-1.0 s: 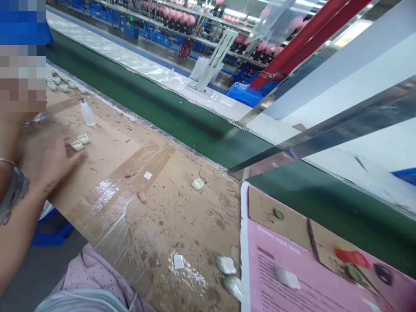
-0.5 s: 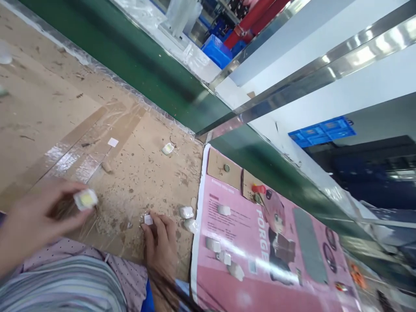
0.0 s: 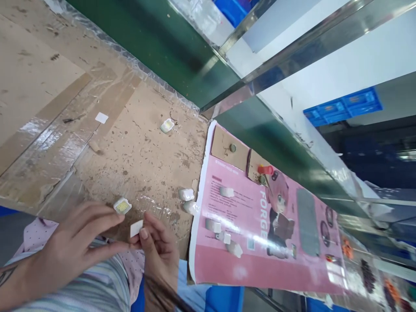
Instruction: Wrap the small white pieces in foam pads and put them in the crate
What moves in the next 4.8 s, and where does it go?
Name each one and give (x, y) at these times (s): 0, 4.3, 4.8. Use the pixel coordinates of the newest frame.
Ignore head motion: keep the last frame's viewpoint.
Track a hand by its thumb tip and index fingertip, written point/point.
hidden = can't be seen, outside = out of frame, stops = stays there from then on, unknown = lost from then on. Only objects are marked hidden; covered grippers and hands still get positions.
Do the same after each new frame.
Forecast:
small white and green molded piece: (122, 206) (127, 230) (109, 217)
white square foam pad: (136, 229) (125, 233) (110, 217)
left hand: (118, 235)/(122, 219) (106, 232)/(126, 223) unknown
right hand: (139, 228)/(137, 215) (125, 253)/(118, 227) (127, 249)/(120, 221)

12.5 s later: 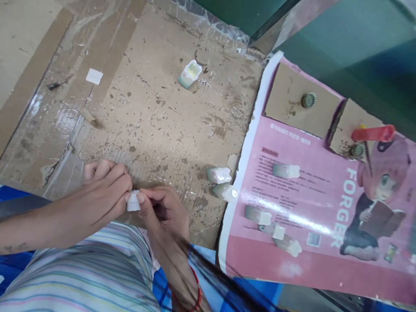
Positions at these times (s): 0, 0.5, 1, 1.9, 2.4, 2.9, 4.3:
small white and green molded piece: (133, 200) (133, 201) (134, 200) (134, 199) (135, 200) (136, 200) (139, 206)
right hand: (138, 194)/(136, 198) (139, 195)/(137, 197) (137, 195)/(137, 196) (137, 196)/(136, 196) (145, 198)/(136, 192) (139, 207)/(135, 193) (133, 218)/(142, 201)

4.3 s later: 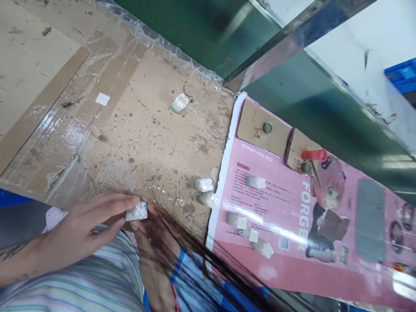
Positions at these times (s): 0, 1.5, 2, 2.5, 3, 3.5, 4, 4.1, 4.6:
small white and green molded piece: (137, 211) (135, 221) (136, 221) (136, 221) (137, 221) (137, 220) stops
right hand: (131, 223)/(140, 206) (124, 231)/(134, 214) (131, 232)/(132, 219) (123, 235)/(129, 219) (124, 231)/(132, 217) (133, 232)/(136, 219) (133, 227)/(138, 218) (133, 227)/(138, 217) (137, 229)/(146, 212)

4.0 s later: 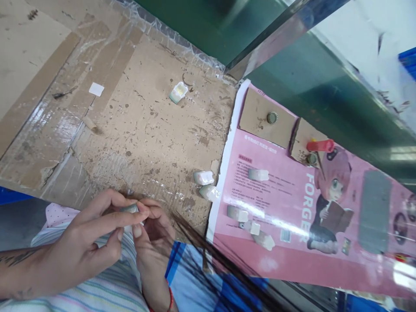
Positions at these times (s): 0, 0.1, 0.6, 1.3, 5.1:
small white and green molded piece: (131, 211) (131, 211) (133, 211) (131, 213) (267, 214)
left hand: (118, 224)/(150, 215) (117, 223)/(150, 213) (120, 222)/(150, 207) (120, 228)/(146, 215) (38, 113)/(17, 94)
right hand: (129, 222)/(135, 213) (130, 221)/(135, 211) (133, 223)/(142, 206) (131, 223)/(139, 212) (167, 139)/(166, 133)

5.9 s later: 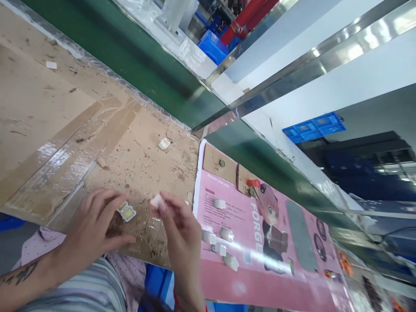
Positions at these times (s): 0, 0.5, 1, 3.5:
white square foam pad: (157, 202) (137, 257) (145, 254) (141, 231)
small white and green molded piece: (129, 213) (131, 213) (133, 215) (141, 227)
right hand: (158, 198)/(154, 194) (138, 263)/(144, 253) (148, 249)/(148, 235) (142, 249)/(143, 233)

